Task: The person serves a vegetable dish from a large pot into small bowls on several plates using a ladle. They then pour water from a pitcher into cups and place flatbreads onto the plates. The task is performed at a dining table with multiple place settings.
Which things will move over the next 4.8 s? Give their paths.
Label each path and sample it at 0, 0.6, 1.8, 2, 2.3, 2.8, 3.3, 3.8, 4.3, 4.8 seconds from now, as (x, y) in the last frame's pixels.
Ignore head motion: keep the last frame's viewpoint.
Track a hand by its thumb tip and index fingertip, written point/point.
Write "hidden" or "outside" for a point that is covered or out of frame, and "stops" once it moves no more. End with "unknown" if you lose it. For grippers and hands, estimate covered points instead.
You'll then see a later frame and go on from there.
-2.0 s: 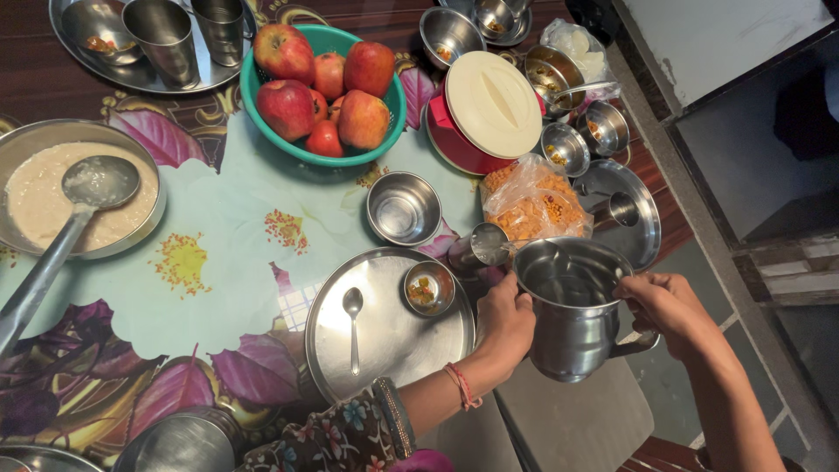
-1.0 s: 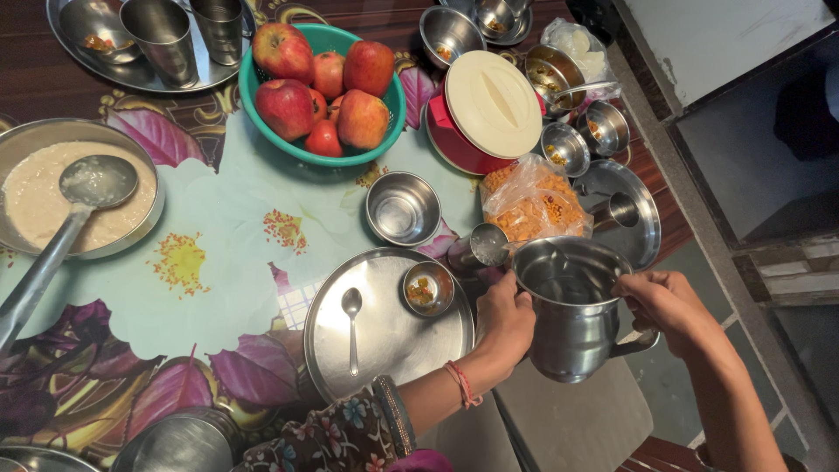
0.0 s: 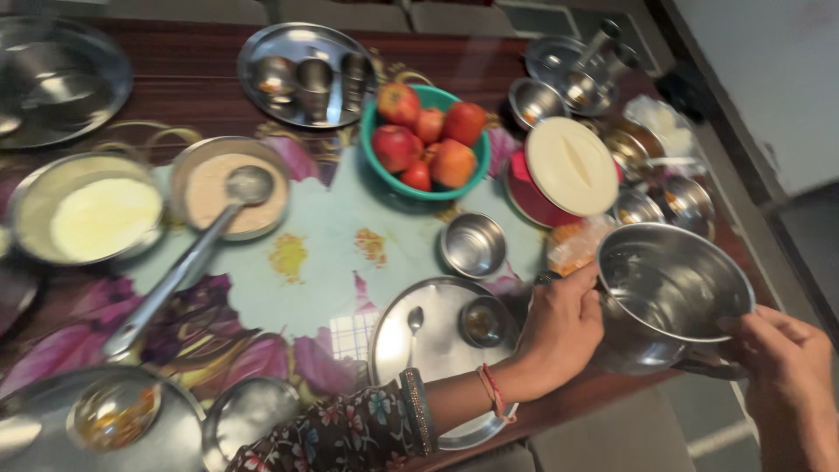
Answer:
steel pitcher with handle: (666, 299) (469, 230) outside outside outside outside outside outside outside outside
left hand: (592, 291)/(609, 267) (335, 259)/(349, 220) outside outside outside outside outside outside outside outside
right hand: (736, 322)/(725, 322) (566, 220)/(568, 234) (16, 241)/(24, 252) outside outside outside outside outside outside outside

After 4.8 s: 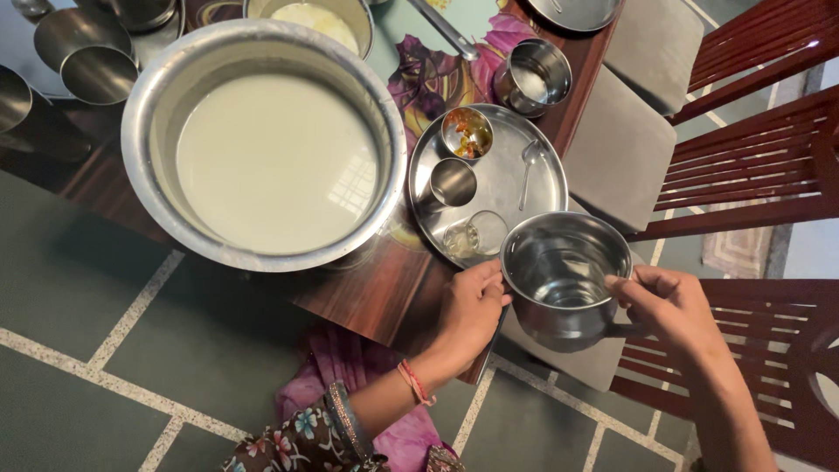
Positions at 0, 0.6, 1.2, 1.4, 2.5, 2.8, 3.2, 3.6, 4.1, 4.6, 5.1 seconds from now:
steel pitcher with handle: (566, 279) (565, 282) (573, 289) (574, 292) (575, 285) (578, 275) (609, 269) (654, 259) (322, 336) outside outside
left hand: (499, 278)/(518, 261) (498, 281)/(519, 262) (505, 284)/(527, 270) (506, 286)/(528, 273) (505, 282)/(529, 264) (507, 273)/(531, 256) (533, 263)/(555, 245) (571, 293)/(562, 213) (59, 469)/(29, 327) unknown
right hand: (614, 282)/(626, 309) (610, 278)/(626, 306) (618, 281)/(634, 311) (622, 283)/(635, 311) (624, 278)/(641, 309) (630, 279)/(644, 307) (669, 281)/(663, 296) (729, 265)/(722, 272) (499, 274)/(503, 296) (167, 170)/(179, 184) outside/(17, 38)

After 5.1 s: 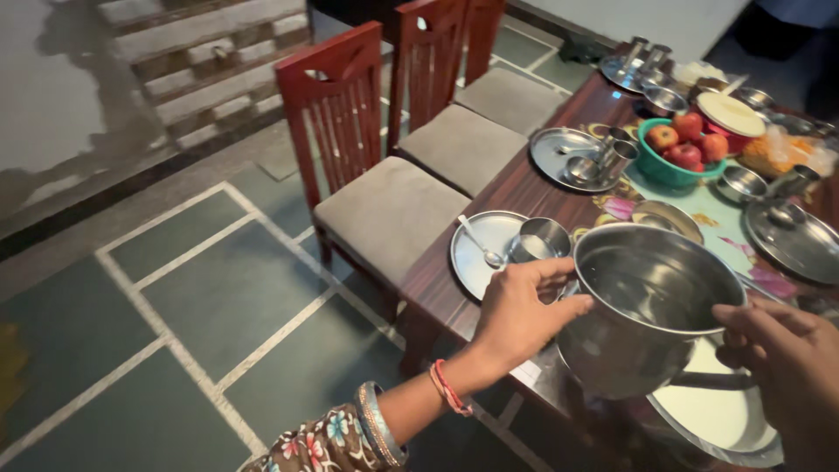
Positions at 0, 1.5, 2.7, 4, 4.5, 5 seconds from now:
steel pitcher with handle: (648, 308) (543, 326) (547, 366) stops
left hand: (587, 305)/(580, 268) (496, 298)/(517, 283) (512, 336)/(525, 327) (517, 325)/(533, 321) stops
right hand: (731, 315)/(728, 330) (594, 364)/(589, 390) (588, 362)/(594, 410) (601, 358)/(605, 403) stops

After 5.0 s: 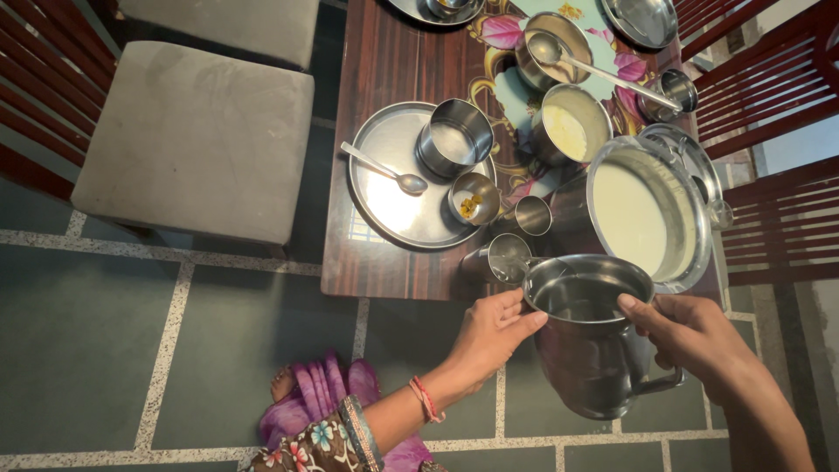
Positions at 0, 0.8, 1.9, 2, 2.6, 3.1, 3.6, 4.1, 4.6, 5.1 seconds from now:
steel pitcher with handle: (590, 334) (593, 333) (672, 256) (641, 239) (523, 112) outside outside outside outside outside
left hand: (542, 317)/(548, 293) (546, 317)/(546, 290) (603, 262)/(616, 194) (562, 235)/(578, 170) (393, 39)/(429, 10) outside outside outside outside outside
right hand: (625, 297)/(643, 333) (632, 300)/(648, 333) (750, 271)/(740, 288) (726, 258)/(714, 272) (651, 148)/(644, 171) (649, 0)/(636, 47) outside outside outside outside

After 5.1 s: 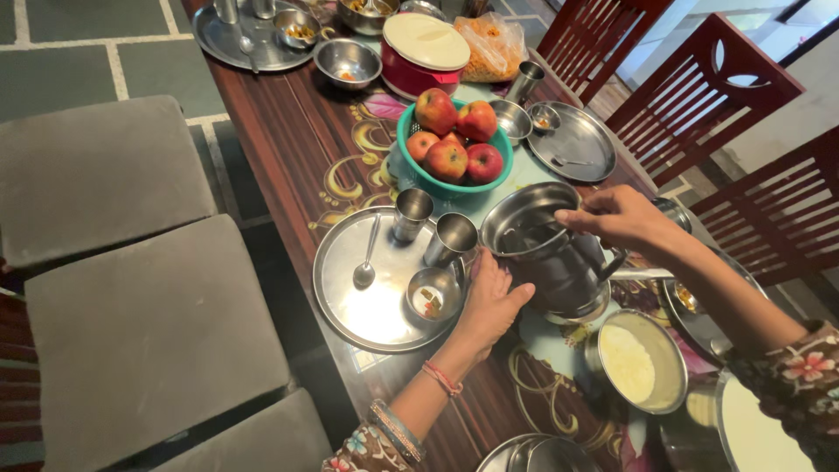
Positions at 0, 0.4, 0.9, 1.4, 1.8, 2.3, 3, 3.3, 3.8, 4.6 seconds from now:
steel pitcher with handle: (545, 249) (538, 243) (546, 239) (553, 238) (561, 236) (556, 231) (586, 230) (628, 299) outside hidden
left hand: (530, 290)/(484, 249) (518, 284)/(476, 251) (522, 282)/(484, 236) (528, 283)/(493, 229) (532, 282)/(497, 234) (530, 275)/(484, 230) (538, 276)/(502, 189) (552, 355)/(512, 217) unknown
right hand: (562, 219)/(587, 238) (539, 212)/(573, 230) (540, 207)/(578, 225) (543, 203)/(585, 223) (549, 200)/(587, 220) (557, 197)/(601, 217) (653, 206)/(660, 241) (759, 256)/(752, 295) unknown

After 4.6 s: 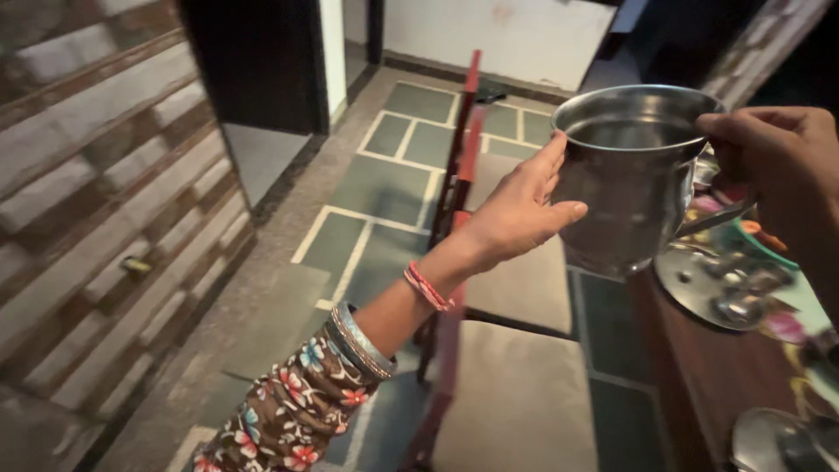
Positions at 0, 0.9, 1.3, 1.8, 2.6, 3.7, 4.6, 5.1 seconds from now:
steel pitcher with handle: (629, 178) (419, 46) (409, 2) outside outside outside (641, 25) (650, 66)
left hand: (584, 211)/(558, 135) (382, 58)/(381, 24) (381, 6)/outside outside outside outside (637, 27)/(665, 29) (637, 68)/(662, 76)
right hand: (713, 125)/(719, 157) (457, 9)/(459, 25) outside outside outside outside (657, 10)/(649, 17) (664, 56)/(654, 64)

